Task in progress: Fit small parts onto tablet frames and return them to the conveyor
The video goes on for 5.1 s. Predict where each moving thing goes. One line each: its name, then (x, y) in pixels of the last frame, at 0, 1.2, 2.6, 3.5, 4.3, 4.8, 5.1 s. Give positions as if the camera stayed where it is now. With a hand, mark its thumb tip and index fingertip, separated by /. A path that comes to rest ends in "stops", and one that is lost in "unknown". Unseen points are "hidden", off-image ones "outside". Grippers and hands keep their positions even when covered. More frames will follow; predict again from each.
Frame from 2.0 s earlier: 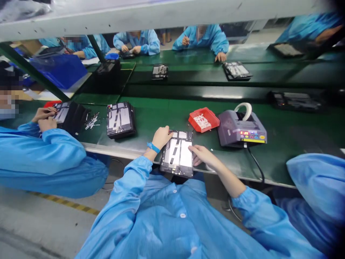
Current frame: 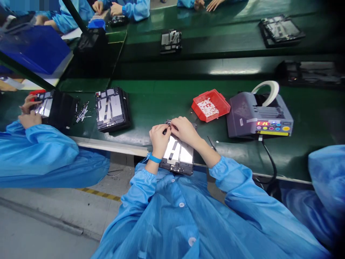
right hand: (171, 127)/(172, 130) (171, 123)/(168, 125) (173, 120)/(176, 128) (172, 124)/(175, 128) (172, 124)/(175, 127) (175, 122)/(174, 125) (175, 122)/(175, 125)

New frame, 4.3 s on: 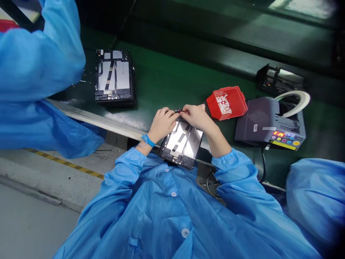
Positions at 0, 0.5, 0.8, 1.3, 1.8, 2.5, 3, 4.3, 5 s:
right hand: (181, 112)/(183, 116) (185, 110)/(182, 114) (184, 110)/(183, 114) (185, 108)/(184, 110) (185, 108)/(184, 109) (185, 108)/(183, 110) (187, 109)/(187, 113) (263, 144)/(257, 147) (222, 120)/(221, 125)

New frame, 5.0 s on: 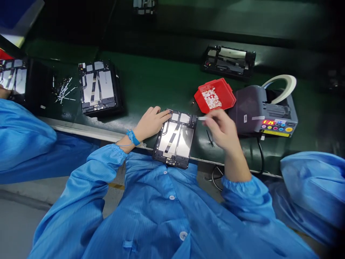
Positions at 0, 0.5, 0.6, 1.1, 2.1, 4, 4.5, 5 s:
black tablet frame with silver panel: (175, 139) (177, 139) (176, 139) (176, 140) (176, 140) (92, 80) stops
black tablet frame with silver panel: (229, 60) (229, 60) (229, 60) (229, 60) (229, 60) (189, 56) (186, 58) (180, 98)
small strip of tape: (203, 118) (173, 113) (173, 113) (172, 113) hidden hidden hidden hidden
left hand: (161, 121)/(171, 117) (163, 122)/(172, 118) (163, 122)/(172, 118) (164, 123)/(172, 117) (164, 123)/(171, 115) (135, 124)/(142, 129) (137, 127)/(142, 131) (128, 115)/(134, 117)
right hand: (206, 119)/(207, 123) (172, 113)/(176, 113) (172, 112)/(176, 112) (172, 113)/(175, 114) (170, 110)/(176, 112) (195, 18)/(197, 42) (186, 41)/(195, 54) unknown

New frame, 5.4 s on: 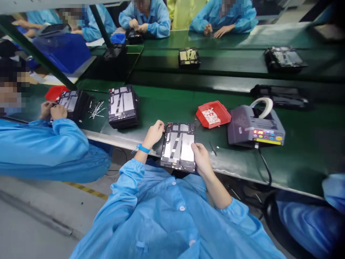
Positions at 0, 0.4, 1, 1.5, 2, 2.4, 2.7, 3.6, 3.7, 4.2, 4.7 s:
left hand: (161, 126)/(165, 127) (174, 127)/(173, 129) stops
right hand: (191, 143)/(192, 146) (192, 146)/(195, 152) (180, 130)/(177, 130) (176, 127)/(174, 129) stops

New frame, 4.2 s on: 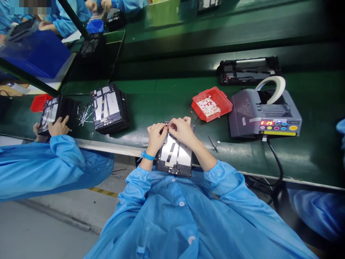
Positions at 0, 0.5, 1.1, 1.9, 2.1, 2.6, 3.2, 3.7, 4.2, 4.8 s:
right hand: (169, 127)/(169, 129) (169, 127)/(169, 129) (202, 110)/(199, 104) (167, 123)/(164, 125) (167, 122)/(165, 126) (168, 123)/(167, 126) (166, 123)/(165, 127) (212, 100)/(211, 105) (213, 104)/(208, 107) (166, 121)/(171, 129)

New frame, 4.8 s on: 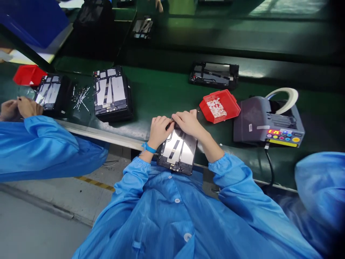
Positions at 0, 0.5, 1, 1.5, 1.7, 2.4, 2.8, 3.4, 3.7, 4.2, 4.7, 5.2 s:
small strip of tape: hidden hidden hidden hidden hidden hidden (195, 132) (180, 121) (174, 119) (175, 120) (175, 120) hidden
left hand: (172, 123)/(171, 126) (165, 122)/(168, 125) (167, 124)/(171, 125) (167, 127)/(173, 126) (165, 128)/(174, 127) (165, 127)/(174, 125) (168, 127)/(173, 127) (162, 122)/(173, 119) (164, 123)/(174, 121) (171, 121)/(173, 120) (174, 119)/(174, 121) (169, 127)/(177, 122)
right hand: (172, 116)/(176, 124) (175, 120)/(176, 124) (174, 120)/(176, 125) (175, 119)/(176, 123) (176, 119)/(176, 122) (176, 119)/(174, 120) (200, 134)/(198, 133) (187, 121)/(186, 124) (177, 117)/(178, 122) stops

